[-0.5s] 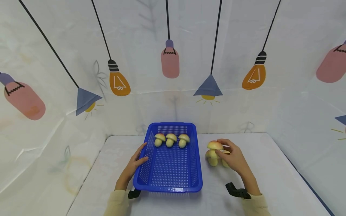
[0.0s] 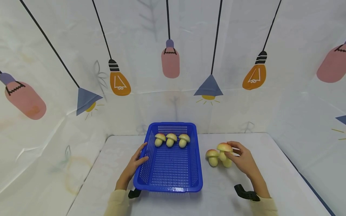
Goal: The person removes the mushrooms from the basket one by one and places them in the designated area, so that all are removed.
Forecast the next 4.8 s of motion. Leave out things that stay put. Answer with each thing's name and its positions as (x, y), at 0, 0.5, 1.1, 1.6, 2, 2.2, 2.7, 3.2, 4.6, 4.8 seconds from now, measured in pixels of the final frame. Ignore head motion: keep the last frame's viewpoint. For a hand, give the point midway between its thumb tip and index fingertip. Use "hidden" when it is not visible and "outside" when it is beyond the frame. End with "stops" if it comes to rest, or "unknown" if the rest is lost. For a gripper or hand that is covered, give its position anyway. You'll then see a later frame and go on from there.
yellow toy mushroom with reddish cap: (224, 151) (232, 153) (240, 154) (241, 155) (243, 157) (244, 158) (244, 161) stops
right hand: (228, 149) (236, 151) (244, 152) (245, 153) (247, 156) (248, 157) (248, 159) (247, 158) stops

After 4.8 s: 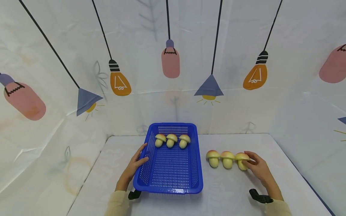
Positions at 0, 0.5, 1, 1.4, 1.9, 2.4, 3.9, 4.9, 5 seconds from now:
right hand: (246, 159) (245, 158) (245, 157) (245, 158) (241, 156) (229, 149) (179, 139) (177, 137) (177, 137)

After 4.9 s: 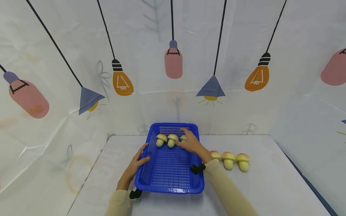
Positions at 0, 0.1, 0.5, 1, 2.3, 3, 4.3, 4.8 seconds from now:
yellow toy mushroom with reddish cap: (184, 139) (184, 139) (184, 139) (181, 141) (174, 154) (175, 157) (175, 155) (182, 151)
right hand: (179, 137) (178, 137) (178, 138) (177, 140) (172, 153) (171, 157) (172, 154) (181, 149)

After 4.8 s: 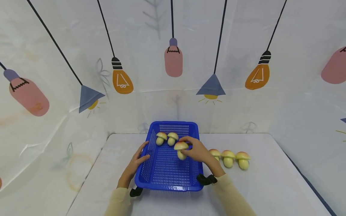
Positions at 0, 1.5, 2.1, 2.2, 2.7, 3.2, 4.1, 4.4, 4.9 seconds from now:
yellow toy mushroom with reddish cap: (181, 150) (214, 153) (216, 159) (216, 160) (216, 166) (216, 170) (216, 174) stops
right hand: (180, 148) (216, 151) (219, 157) (219, 158) (219, 164) (219, 168) (219, 171) stops

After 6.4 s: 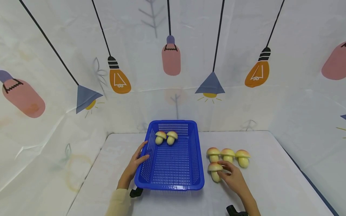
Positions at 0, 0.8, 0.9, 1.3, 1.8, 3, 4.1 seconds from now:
right hand: (219, 169) (221, 170) (221, 170) (221, 170) (222, 162) (184, 138) (172, 133)

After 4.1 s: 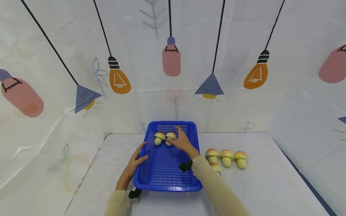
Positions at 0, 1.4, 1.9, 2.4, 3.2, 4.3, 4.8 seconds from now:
yellow toy mushroom with reddish cap: (170, 139) (171, 143) (171, 144) (172, 144) (172, 144) (187, 147) (199, 155)
right hand: (172, 133) (170, 140) (170, 142) (170, 142) (171, 141) (188, 144) (201, 152)

